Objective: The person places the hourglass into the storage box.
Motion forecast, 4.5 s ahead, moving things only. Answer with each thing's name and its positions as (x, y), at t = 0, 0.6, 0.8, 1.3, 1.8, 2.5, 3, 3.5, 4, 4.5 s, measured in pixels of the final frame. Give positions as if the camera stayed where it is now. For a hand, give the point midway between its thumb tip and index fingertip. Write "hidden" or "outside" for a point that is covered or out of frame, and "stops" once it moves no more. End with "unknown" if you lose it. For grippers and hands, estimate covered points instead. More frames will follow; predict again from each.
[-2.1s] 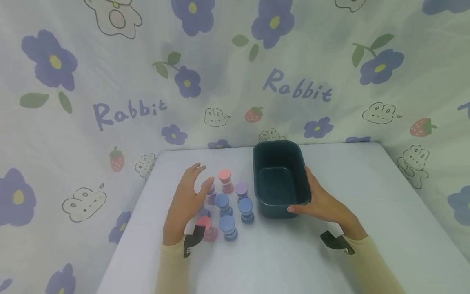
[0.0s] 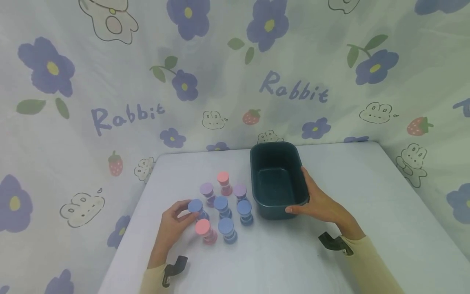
blue hourglass: (198, 212) (196, 204) (195, 201) (202, 187) (215, 171) (235, 156) (250, 150) (258, 151) (263, 156) (264, 159)
left hand: (187, 209) (184, 202) (183, 198) (189, 184) (203, 166) (225, 148) (241, 142) (250, 144) (255, 149) (256, 153)

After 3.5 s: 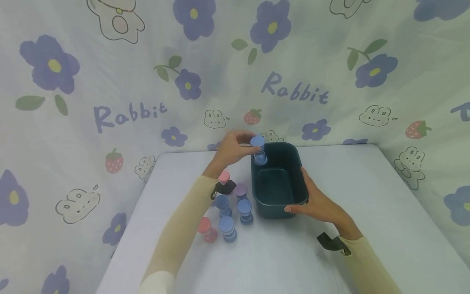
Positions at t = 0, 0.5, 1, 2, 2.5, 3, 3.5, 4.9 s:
blue hourglass: (259, 150) (264, 155) (265, 159) (267, 164) (267, 165) stops
left hand: (251, 143) (256, 148) (257, 153) (260, 159) (260, 161) (258, 163) (255, 165) (222, 150)

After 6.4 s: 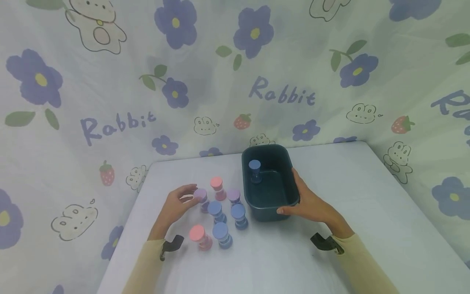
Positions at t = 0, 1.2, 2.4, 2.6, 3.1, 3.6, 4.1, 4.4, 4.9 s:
purple hourglass: (202, 201) (197, 192) (220, 164) (227, 163) (240, 162) (250, 166) (255, 173) (257, 174) (258, 177)
left hand: (190, 193) (186, 187) (208, 158) (216, 156) (230, 156) (242, 158) (248, 167) (249, 169) (250, 171)

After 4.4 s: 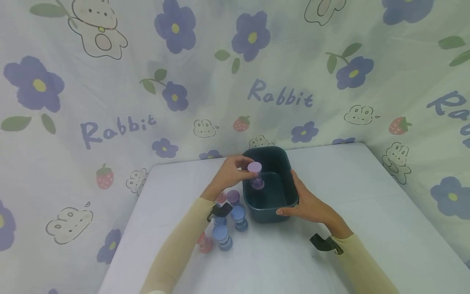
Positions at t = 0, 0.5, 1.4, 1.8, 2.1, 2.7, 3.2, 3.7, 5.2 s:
purple hourglass: (256, 176) (257, 178) (256, 182) stops
left hand: (248, 170) (250, 173) (250, 178) (249, 180) (248, 181) (247, 182) (247, 183) (247, 182) (196, 170)

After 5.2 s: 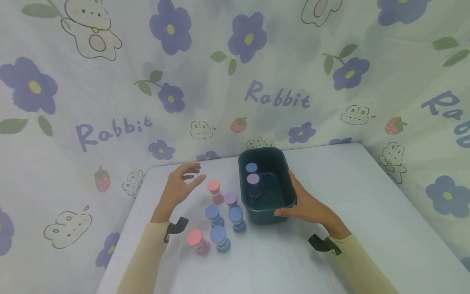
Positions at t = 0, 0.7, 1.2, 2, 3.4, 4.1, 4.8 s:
pink hourglass: (215, 193) (215, 193) (217, 192) (214, 190) (223, 163) (238, 155) (256, 153)
left hand: (194, 172) (201, 184) (205, 186) (203, 183) (211, 155) (228, 146) (247, 145)

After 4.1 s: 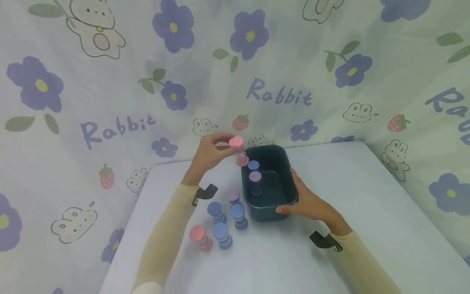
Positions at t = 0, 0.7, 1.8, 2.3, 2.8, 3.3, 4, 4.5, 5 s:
pink hourglass: (239, 151) (258, 150) (272, 158) (271, 163) (272, 166) stops
left hand: (230, 143) (249, 142) (264, 152) (264, 156) (265, 161) (265, 163) (263, 165) (263, 159) (247, 142)

